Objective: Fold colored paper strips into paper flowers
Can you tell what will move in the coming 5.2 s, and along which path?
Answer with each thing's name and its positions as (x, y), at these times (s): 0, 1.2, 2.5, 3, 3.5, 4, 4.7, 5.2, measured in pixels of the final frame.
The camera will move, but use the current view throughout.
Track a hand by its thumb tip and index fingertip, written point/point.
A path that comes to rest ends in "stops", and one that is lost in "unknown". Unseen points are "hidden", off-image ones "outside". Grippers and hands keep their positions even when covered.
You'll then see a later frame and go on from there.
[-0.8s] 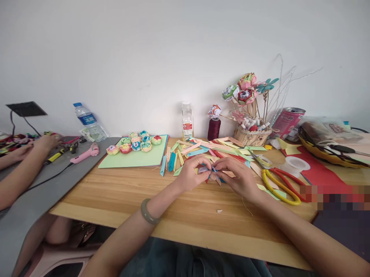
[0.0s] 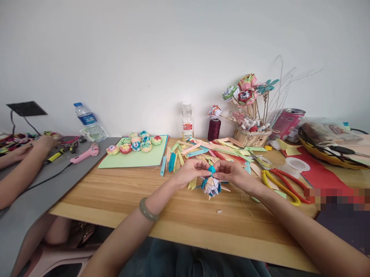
blue and pink paper flower: (212, 182) (212, 183) (208, 164) (206, 164) (206, 165) (214, 176) (211, 175) (210, 175)
left hand: (214, 175)/(210, 171) (211, 178)/(209, 174) (205, 159)/(205, 162) (203, 157)/(202, 159) (203, 156)/(200, 158) (212, 166)/(209, 165) (212, 168)/(212, 164) (210, 167)/(208, 166)
right hand: (212, 175)/(214, 174) (213, 176)/(213, 177) (210, 167)/(214, 174) (209, 168)/(214, 174) (212, 167)/(217, 174) (215, 163)/(213, 166) (212, 166)/(209, 164) (212, 168)/(212, 170)

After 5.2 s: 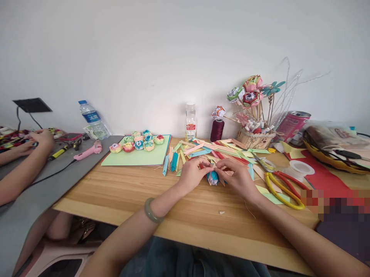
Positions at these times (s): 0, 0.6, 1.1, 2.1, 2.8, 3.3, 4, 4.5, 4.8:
blue and pink paper flower: (213, 175) (213, 178) (213, 180) (213, 182) (215, 183) (214, 185) (213, 185) (217, 178) (214, 167)
left hand: (213, 168)/(211, 167) (215, 171)/(212, 166) (216, 174)/(214, 172) (214, 178)/(211, 174) (216, 176)/(213, 170) (216, 179)/(211, 173) (212, 177)/(211, 177) (215, 169)/(214, 167) (209, 166)/(211, 167)
right hand: (216, 168)/(215, 171) (216, 171)/(216, 171) (215, 174)/(215, 174) (215, 176)/(215, 176) (214, 173)/(216, 174) (211, 175)/(216, 177) (214, 177)/(215, 178) (221, 168)/(218, 172) (217, 166)/(218, 172)

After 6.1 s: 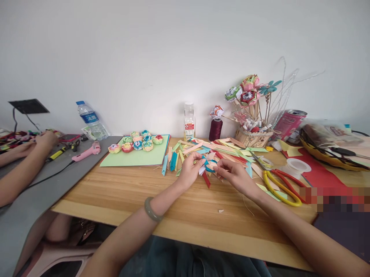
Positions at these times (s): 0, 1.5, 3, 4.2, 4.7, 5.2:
left hand: (204, 160)/(202, 160) (213, 164)/(205, 164) (204, 156)/(202, 155) (216, 172)/(209, 151) (208, 166)/(213, 151) (213, 167)/(207, 148)
right hand: (213, 167)/(218, 174) (214, 168)/(210, 165) (213, 163)/(210, 153) (221, 158)/(217, 157) (217, 167)/(215, 165) (220, 165)/(219, 170)

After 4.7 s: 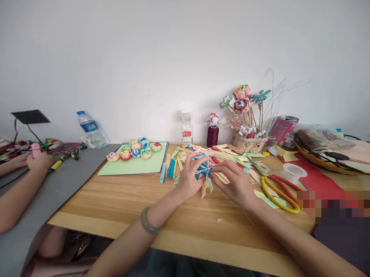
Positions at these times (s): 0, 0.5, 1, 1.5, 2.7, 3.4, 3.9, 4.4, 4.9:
blue and pink paper flower: (206, 168) (206, 166) (205, 167) (207, 168) (211, 161) (211, 167) (210, 171) (208, 169) (208, 174)
left hand: (205, 173)/(209, 158) (209, 174)/(203, 155) (207, 171)/(207, 161) (209, 174)/(209, 161) (194, 161)/(194, 152) (204, 165)/(200, 160) (201, 164)/(202, 162) (204, 167)/(206, 161) (207, 172)/(212, 166)
right hand: (214, 174)/(212, 172) (217, 172)/(215, 177) (213, 170)/(215, 175) (212, 173)/(216, 174) (218, 164)/(215, 161) (215, 170)/(215, 167) (211, 177)/(211, 176) (224, 165)/(221, 160) (214, 176)/(205, 168)

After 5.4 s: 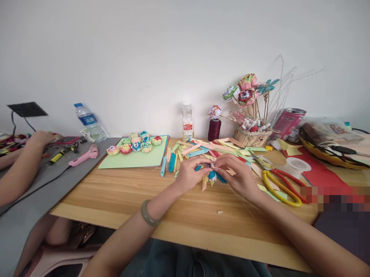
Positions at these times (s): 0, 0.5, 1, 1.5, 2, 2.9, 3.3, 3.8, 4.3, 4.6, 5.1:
blue and pink paper flower: (213, 172) (214, 178) (214, 178) (214, 178) (215, 173) (212, 171) (210, 183) (213, 183) (212, 185) (211, 186) (211, 183)
left hand: (213, 168)/(215, 163) (214, 170)/(211, 165) (213, 172)/(206, 166) (213, 170)/(207, 167) (213, 169)/(216, 163) (211, 167)/(209, 164) (214, 172)/(209, 170) (214, 176)/(209, 170) (211, 176)/(208, 171) stops
right hand: (216, 169)/(215, 170) (213, 166)/(214, 169) (211, 167)/(213, 170) (211, 167)/(212, 169) (220, 169)/(214, 168) (217, 167)/(215, 168) (212, 172)/(212, 173) (211, 174)/(214, 173) (208, 175)/(214, 175) (211, 176)/(213, 177) (213, 174)/(211, 172)

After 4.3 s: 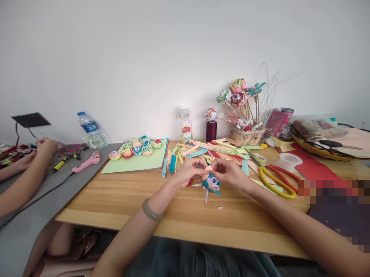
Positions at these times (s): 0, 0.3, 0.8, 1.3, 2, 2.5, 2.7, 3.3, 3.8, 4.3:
blue and pink paper flower: (211, 182) (210, 183) (210, 180) (213, 175) (208, 167) (206, 166) (206, 165) (200, 161) (205, 162) (206, 161)
left hand: (210, 174)/(207, 169) (211, 174)/(207, 171) (210, 171)/(208, 170) (211, 166)/(209, 163) (207, 162)/(205, 161) (205, 158)/(203, 159) (204, 157)/(201, 158) (196, 150)/(199, 150) (200, 155)/(201, 154) (207, 162)/(208, 157)
right hand: (207, 173)/(213, 173) (210, 173)/(212, 174) (212, 171)/(210, 170) (220, 168)/(217, 170) (211, 163)/(215, 170) (211, 166)/(213, 167) (211, 166)/(214, 168) (208, 169)/(205, 158) (207, 170)/(205, 160) (215, 165)/(209, 159)

